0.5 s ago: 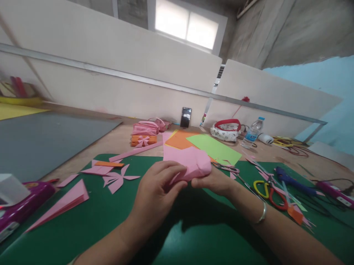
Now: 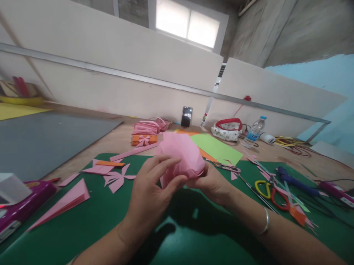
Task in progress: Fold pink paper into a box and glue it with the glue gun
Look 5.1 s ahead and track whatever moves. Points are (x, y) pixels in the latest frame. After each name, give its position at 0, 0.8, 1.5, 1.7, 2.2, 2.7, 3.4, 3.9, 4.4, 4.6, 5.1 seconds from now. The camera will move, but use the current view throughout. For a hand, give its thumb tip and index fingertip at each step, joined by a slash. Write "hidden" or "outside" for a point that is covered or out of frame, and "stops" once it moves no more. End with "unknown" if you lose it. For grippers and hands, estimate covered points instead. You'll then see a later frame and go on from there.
pink folded paper box: (183, 157) (193, 156) (189, 156) (190, 154) (194, 151) (196, 152) (196, 148) (201, 149) (202, 151) (203, 153) (206, 151)
left hand: (184, 174)/(181, 161) (182, 178)/(184, 180) (181, 177)/(183, 181) (181, 177)/(183, 181) (186, 176)/(186, 176) (186, 175)/(182, 177) (182, 171)/(178, 174) (186, 180)/(188, 179) (186, 180)/(186, 178) (184, 180)/(187, 177) (184, 182)/(187, 187)
right hand: (185, 187)/(181, 171) (190, 190)/(188, 183) (186, 178)/(186, 179) (187, 179)/(189, 180) (190, 176)/(200, 183) (187, 176)/(198, 185) (193, 177)/(185, 171) (196, 170)/(193, 175) (192, 177)/(192, 175) (194, 174)/(192, 177) (191, 176)/(192, 184)

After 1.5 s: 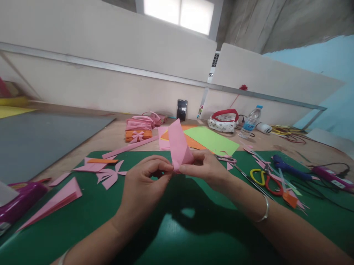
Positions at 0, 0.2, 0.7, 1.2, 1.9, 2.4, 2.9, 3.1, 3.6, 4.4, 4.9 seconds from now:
pink folded paper box: (180, 148) (181, 146) (184, 143) (187, 144) (187, 140) (192, 141) (194, 143) (194, 145) (198, 143) (185, 161) (185, 160)
left hand: (172, 170)/(174, 174) (172, 170)/(174, 174) (177, 169)/(177, 168) (177, 168)/(173, 170) (173, 164)/(169, 167) (178, 173)/(179, 172) (177, 172)/(178, 171) (176, 173)/(179, 170) (176, 174)/(179, 179) (180, 174)/(177, 172) (179, 174)/(175, 174)
right hand: (177, 171)/(177, 171) (178, 172)/(181, 172) (181, 168)/(191, 174) (179, 169)/(190, 177) (184, 169)/(176, 164) (187, 162)/(185, 167) (183, 169)/(184, 167) (185, 166)/(184, 169) (183, 168)/(184, 176) (191, 160)/(191, 170) (189, 161)/(190, 168)

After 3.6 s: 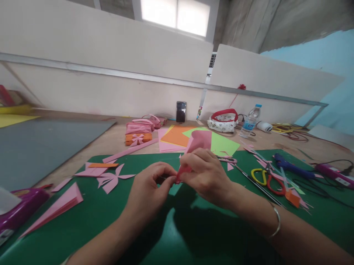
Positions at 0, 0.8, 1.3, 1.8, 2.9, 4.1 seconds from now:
pink folded paper box: (197, 144) (184, 164) (184, 162) (184, 165) (198, 166) (177, 140)
left hand: (175, 177)/(178, 181) (180, 177)/(176, 175) (178, 176)/(175, 177) (180, 178)/(179, 180) (178, 174)/(177, 174) (162, 164)/(162, 163)
right hand: (182, 170)/(184, 179) (189, 162)/(190, 172) (188, 164)/(189, 170) (186, 167)/(187, 176) (196, 162)/(193, 142) (196, 153)/(197, 143)

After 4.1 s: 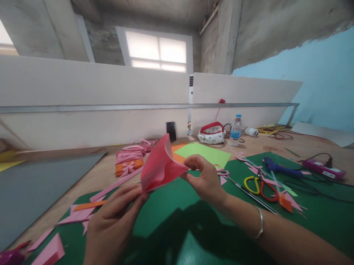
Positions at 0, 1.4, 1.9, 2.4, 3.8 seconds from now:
pink folded paper box: (161, 166) (152, 169) (154, 172) (151, 175) (154, 189)
right hand: (181, 175)/(181, 165) (172, 192)/(172, 174) (176, 183)/(175, 182) (175, 184)/(178, 181) (172, 190)/(173, 196)

